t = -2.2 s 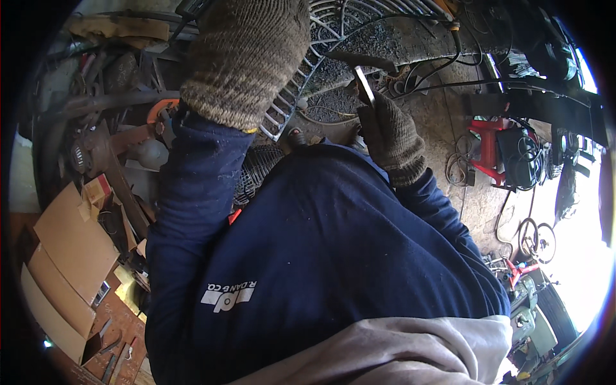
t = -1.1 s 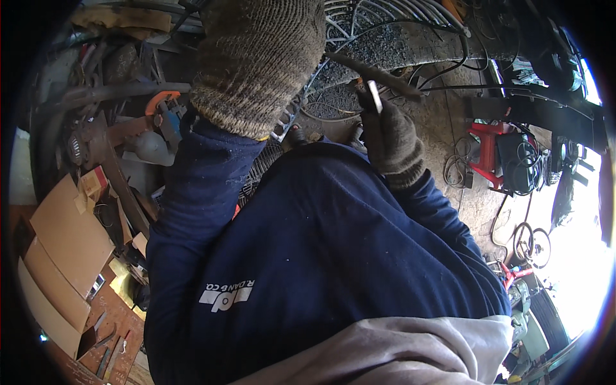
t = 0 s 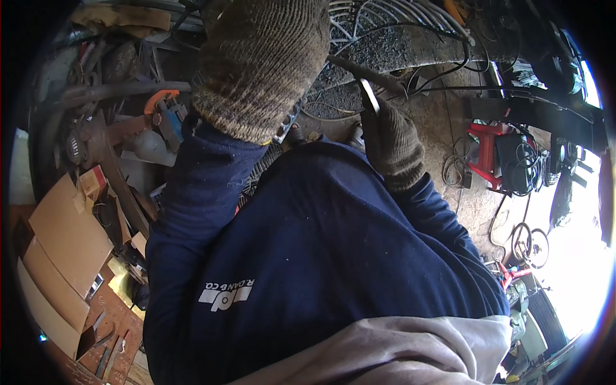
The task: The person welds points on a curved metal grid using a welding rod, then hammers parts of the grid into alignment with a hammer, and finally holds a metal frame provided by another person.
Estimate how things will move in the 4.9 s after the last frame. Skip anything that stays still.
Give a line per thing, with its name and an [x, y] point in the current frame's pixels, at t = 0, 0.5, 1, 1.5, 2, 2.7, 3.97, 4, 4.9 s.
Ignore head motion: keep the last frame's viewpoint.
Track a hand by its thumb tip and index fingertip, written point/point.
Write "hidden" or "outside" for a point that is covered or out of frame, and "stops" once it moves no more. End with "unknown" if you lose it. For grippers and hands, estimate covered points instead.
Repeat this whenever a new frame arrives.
curved metal wire grid: [345, 27] [350, 23] [360, 26] [351, 24] [358, 23] [363, 21] [364, 21] [369, 21] [380, 20]
metal chipping hammer: [369, 92] [372, 80] [364, 81] [377, 87] [374, 76] [374, 89] [380, 76] [378, 73] [383, 77]
left hand: [325, 2]/outside [324, 8]/outside [323, 7]/outside [321, 3]/outside [323, 2]/outside outside outside stops
right hand: [362, 114]/[366, 105] [370, 107]/[374, 94] [368, 104]/[370, 92] [371, 104]/[377, 94] [369, 103]/[373, 96] [366, 107]/[370, 99] [376, 99]/[382, 83] [377, 98]/[383, 84] [376, 101]/[383, 92]

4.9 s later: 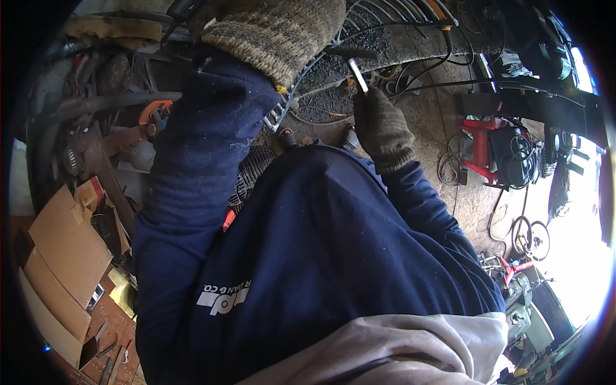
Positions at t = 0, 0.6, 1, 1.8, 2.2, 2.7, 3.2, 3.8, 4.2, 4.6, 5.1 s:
curved metal wire grid: [354, 19] [355, 18] [293, 46] [228, 85] [255, 91] [312, 132] [312, 97] [319, 96] [290, 91] [289, 82] [319, 82]
metal chipping hammer: [358, 74] [369, 71] [425, 69] [401, 47] [444, 64] [444, 64] [444, 64] [444, 64] [444, 64] [406, 40] [387, 34]
left hand: outside outside [260, 4]/outside [242, 92]/[277, 80] [276, 104]/[297, 88] [287, 97]/[311, 77] [175, 141]/[227, 80] [202, 126]/[225, 76] [188, 111]/[204, 72] [203, 94]/[205, 73] [257, 85]/[229, 60]
right hand: [360, 101]/[367, 91] [363, 99]/[369, 90] [397, 85]/[397, 83] [378, 65]/[384, 51] [409, 59]/[420, 41] [440, 50]/[383, 31] [424, 47]/[396, 45] [422, 46]/[398, 35] [374, 78]/[395, 57] [387, 65]/[398, 46] [414, 67]/[425, 49]

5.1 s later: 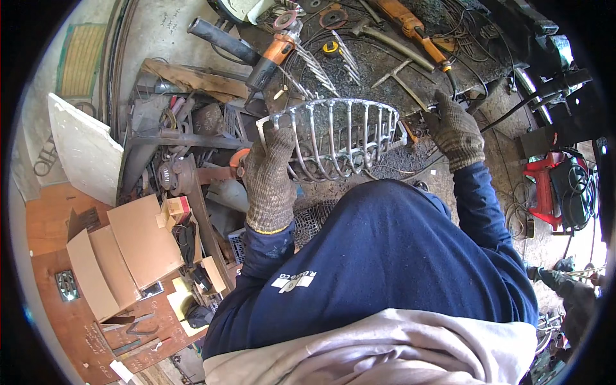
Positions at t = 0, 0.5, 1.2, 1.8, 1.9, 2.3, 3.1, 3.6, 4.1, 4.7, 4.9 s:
curved metal wire grid: [335, 137] [372, 137] [336, 120] [332, 94] [335, 95] [327, 96] [320, 91] stops
left hand: [291, 140]/[280, 124] [329, 137]/[333, 120] [352, 78]/[335, 75] [352, 45]/[334, 37] [352, 44]/[334, 33] [343, 55]/[319, 42] [332, 52]/[310, 40] [328, 53]/[308, 42] [328, 54]/[307, 43] stops
right hand: [431, 114]/[440, 95] [436, 123]/[433, 97] [445, 114]/[428, 114] [421, 181]/[422, 179] [425, 192]/[427, 192] [482, 261]/[479, 263] [535, 256]/[540, 256] [540, 256]/[544, 252] [529, 261]/[531, 257] [540, 256]/[541, 252] [537, 258]/[537, 254]

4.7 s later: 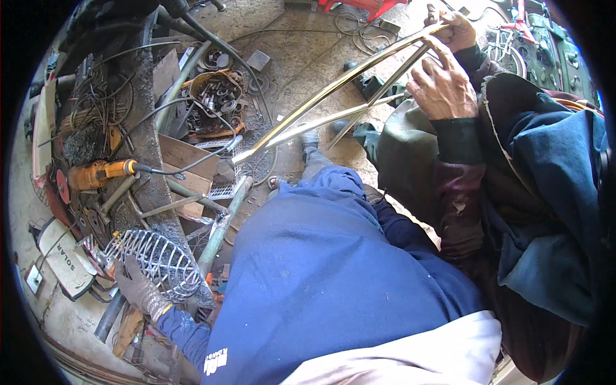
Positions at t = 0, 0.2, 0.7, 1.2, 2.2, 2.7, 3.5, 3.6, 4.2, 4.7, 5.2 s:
right hand: [421, 73]/[416, 68] [419, 80]/[414, 76] [405, 106]/[387, 98] [362, 112]/[352, 108] [320, 104]/[317, 78] [327, 99]/[328, 92] [309, 104]/[292, 80] [305, 109]/[289, 77] [312, 46]/[307, 45] [329, 41]/[318, 57] [319, 66]/[302, 65]

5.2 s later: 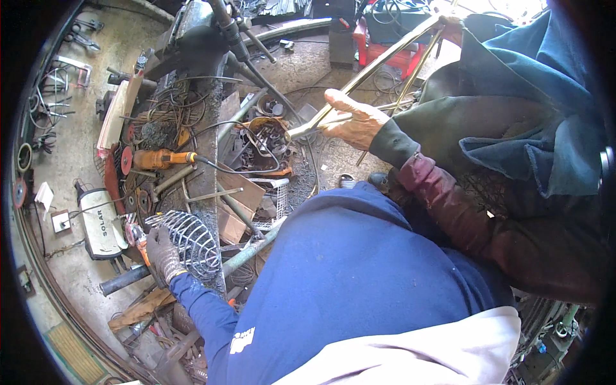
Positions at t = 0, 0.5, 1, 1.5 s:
right hand: [337, 103]/[324, 101] [389, 83]/[384, 77] [412, 44]/[414, 44] [408, 43]/[408, 42]

